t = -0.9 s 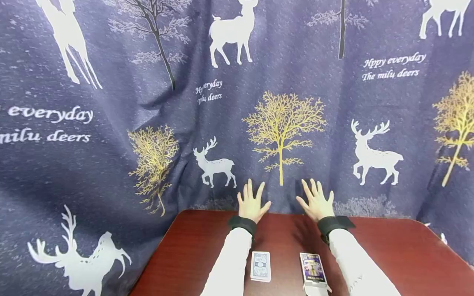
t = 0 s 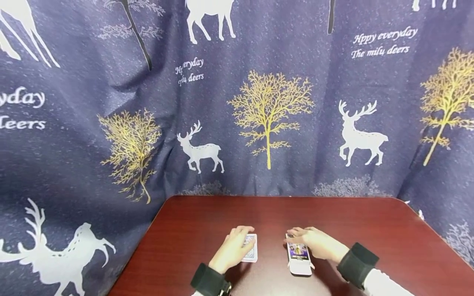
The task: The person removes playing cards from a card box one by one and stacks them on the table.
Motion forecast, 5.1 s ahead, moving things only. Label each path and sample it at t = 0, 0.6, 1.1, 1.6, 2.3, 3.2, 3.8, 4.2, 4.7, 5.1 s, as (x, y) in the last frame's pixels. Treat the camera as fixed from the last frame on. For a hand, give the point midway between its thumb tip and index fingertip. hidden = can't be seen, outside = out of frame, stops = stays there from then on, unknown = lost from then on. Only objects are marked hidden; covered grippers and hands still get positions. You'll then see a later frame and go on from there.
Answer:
purple playing card box: (298, 252) (297, 256) (297, 258) (292, 258) (287, 252) (287, 249) (286, 248) (286, 244) (287, 240) (288, 239)
blue-backed playing card: hidden hidden hidden hidden hidden hidden (266, 247) (262, 243) (259, 237) (242, 237)
left hand: (254, 236) (260, 255) (263, 260) (272, 267) (271, 257) (270, 257) (269, 253) (264, 251) (250, 238) (236, 229)
right hand: (295, 246) (299, 251) (301, 261) (293, 260) (286, 255) (286, 251) (284, 250) (284, 245) stops

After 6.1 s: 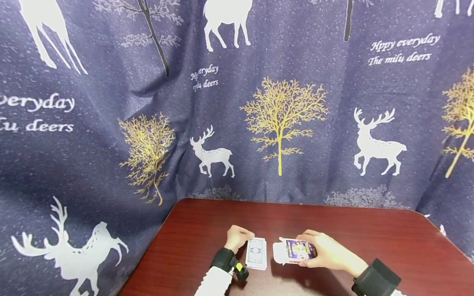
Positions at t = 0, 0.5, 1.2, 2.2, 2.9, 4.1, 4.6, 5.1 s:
blue-backed playing card: (256, 252) (258, 254) (255, 263) (255, 263) (255, 263) (255, 263) hidden hidden
blue-backed playing card: hidden hidden hidden (271, 263) (272, 260) (248, 258) (251, 256) (255, 257)
left hand: (252, 237) (253, 240) (279, 254) (263, 258) (260, 256) (243, 238) (248, 237) (249, 239)

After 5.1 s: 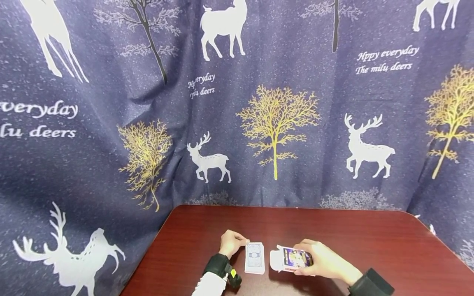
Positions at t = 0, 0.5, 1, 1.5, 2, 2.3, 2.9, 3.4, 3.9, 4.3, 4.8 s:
blue-backed playing card: (254, 256) (254, 257) (243, 265) stops
blue-backed playing card: hidden hidden hidden hidden hidden hidden hidden (271, 265) (270, 263) (268, 264) (258, 258)
left hand: (247, 243) (247, 244) (247, 244) (262, 249) (274, 267) (275, 268) (274, 270) (269, 272) (267, 272) (256, 270) (248, 260)

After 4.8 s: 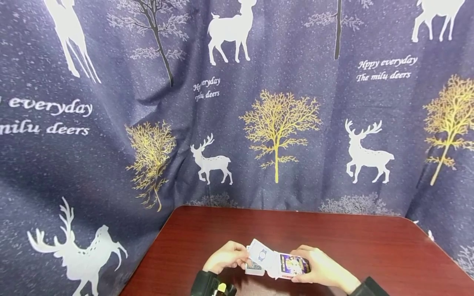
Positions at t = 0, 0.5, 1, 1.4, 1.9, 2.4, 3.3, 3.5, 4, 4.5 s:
blue-backed playing card: (261, 255) (251, 248) (250, 250) (252, 254) (252, 253) (254, 257) (251, 260) stops
left hand: (249, 260) (240, 244) (243, 243) (245, 244) (246, 243) (247, 246) (265, 257) (275, 270) (278, 273) (274, 274)

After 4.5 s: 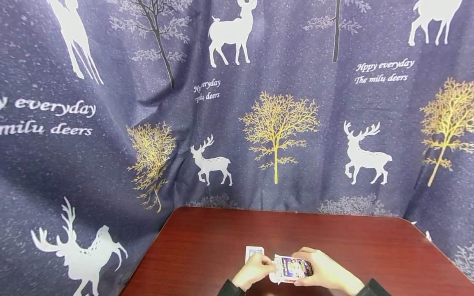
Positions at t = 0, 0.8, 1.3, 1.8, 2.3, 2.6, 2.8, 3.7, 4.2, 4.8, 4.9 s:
blue-backed playing card: hidden (277, 267) (270, 261) (266, 256) (252, 251) (249, 257) (249, 257) (251, 256) stops
left hand: (274, 275) (271, 277) (262, 270) (255, 258) (243, 244) (243, 247) (244, 247) (247, 247) (247, 248) (274, 271) (276, 272)

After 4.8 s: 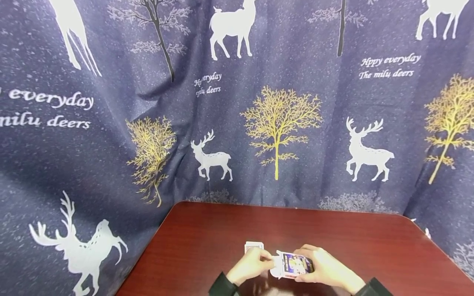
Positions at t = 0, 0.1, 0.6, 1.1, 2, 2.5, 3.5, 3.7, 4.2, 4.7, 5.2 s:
blue-backed playing card: hidden hidden hidden (282, 261) (280, 259) (275, 255) (252, 249) (252, 252) stops
left hand: (274, 267) (276, 268) (278, 273) (277, 273) (270, 272) (259, 263) (242, 241) stops

